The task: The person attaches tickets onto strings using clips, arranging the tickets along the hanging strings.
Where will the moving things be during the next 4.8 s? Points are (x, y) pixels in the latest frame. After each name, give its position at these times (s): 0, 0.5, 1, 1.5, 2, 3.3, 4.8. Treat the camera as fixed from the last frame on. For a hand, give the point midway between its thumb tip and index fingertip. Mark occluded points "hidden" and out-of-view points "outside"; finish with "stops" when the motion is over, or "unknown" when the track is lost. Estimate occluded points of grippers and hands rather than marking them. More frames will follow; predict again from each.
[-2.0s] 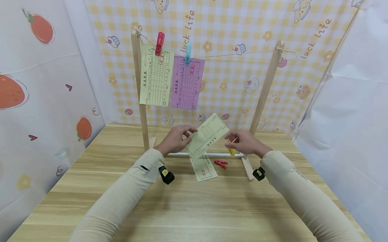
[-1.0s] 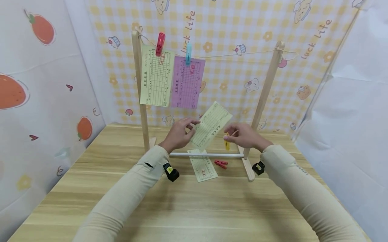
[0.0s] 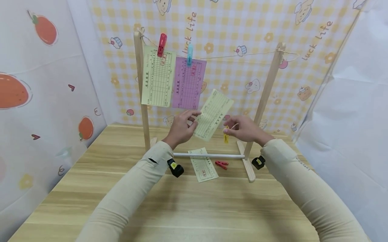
pale green paper ticket: (214, 115) (215, 110) (216, 104) (216, 98) (218, 94) (221, 85) (219, 85)
yellow clip: (226, 136) (226, 132) (226, 127) (226, 123) (227, 117) (228, 101) (229, 69)
left hand: (197, 118) (198, 114) (199, 109) (200, 104) (201, 100) (205, 94) (205, 94)
right hand: (223, 130) (222, 126) (222, 121) (223, 115) (223, 110) (224, 93) (227, 59)

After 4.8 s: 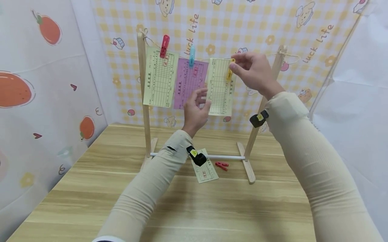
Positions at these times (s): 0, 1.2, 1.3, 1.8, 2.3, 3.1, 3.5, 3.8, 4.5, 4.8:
yellow clip: (230, 71) (227, 51) (225, 51) (221, 55) (221, 59) stops
right hand: (229, 61) (227, 39) (225, 39) (220, 42) (219, 46) (218, 49) (217, 50) (217, 51) (217, 50) (218, 48)

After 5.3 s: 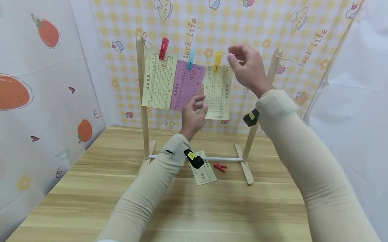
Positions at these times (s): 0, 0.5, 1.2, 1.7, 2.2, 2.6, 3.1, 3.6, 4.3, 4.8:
left hand: (205, 101) (203, 102) (192, 105) (188, 116) (189, 130) (191, 140) (194, 153) (197, 165) (200, 178) (197, 182)
right hand: (227, 50) (234, 60) (238, 83) (231, 104) (226, 122) (225, 136) (224, 151) (221, 162) (220, 166) (217, 169)

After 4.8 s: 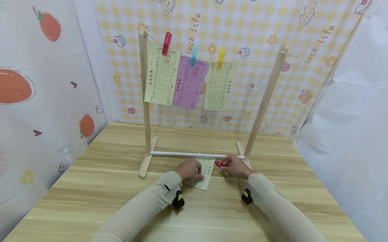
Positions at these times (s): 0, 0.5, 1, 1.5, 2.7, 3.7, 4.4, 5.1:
pale green paper ticket with red stamp: (202, 171) (200, 172) (199, 173) (197, 173) (203, 172) (210, 160) (214, 153) (220, 147)
red clip: (221, 164) (222, 165) (222, 165) (224, 164) (229, 167) stops
left hand: (198, 179) (195, 178) (194, 175) (194, 175) (195, 167) (202, 155) (207, 149) (211, 143)
right hand: (219, 167) (219, 170) (220, 171) (220, 171) (231, 172) (227, 172) (227, 170) (226, 169)

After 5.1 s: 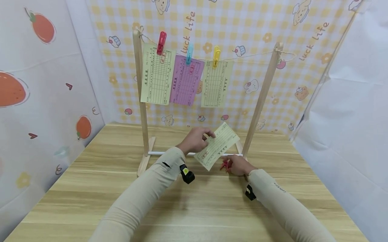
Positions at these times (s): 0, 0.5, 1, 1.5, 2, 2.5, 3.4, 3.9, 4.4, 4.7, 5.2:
pale green paper ticket with red stamp: (217, 146) (221, 140) (225, 133) (227, 127) (229, 123) (232, 118) (236, 111) (235, 106) (235, 102) (235, 100) (236, 97)
red clip: (226, 165) (225, 167) (226, 160) (228, 156) (230, 151) (236, 143) (241, 133) (243, 126) (245, 119) (247, 115) (250, 105)
left hand: (208, 142) (213, 136) (216, 129) (218, 124) (219, 119) (222, 113) (225, 107) (225, 102) (225, 97) (224, 96) (226, 93)
right hand: (224, 167) (226, 171) (226, 165) (225, 158) (228, 154) (229, 140) (235, 127) (239, 120) (241, 111) (244, 110) (248, 100)

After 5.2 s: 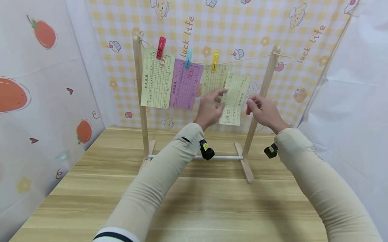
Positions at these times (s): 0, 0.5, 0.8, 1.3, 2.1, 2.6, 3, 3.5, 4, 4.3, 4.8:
pale green paper ticket with red stamp: (235, 99) (240, 96) (243, 93) (246, 90) (250, 87) stops
red clip: (249, 108) (254, 97) (255, 90) (256, 75) (258, 56) (255, 51) (253, 51) (252, 57) stops
left hand: (225, 96) (230, 93) (234, 91) (235, 88) (239, 85) stops
right hand: (247, 103) (253, 87) (254, 77) (255, 64) (259, 46) (257, 40) (254, 41) (252, 46) stops

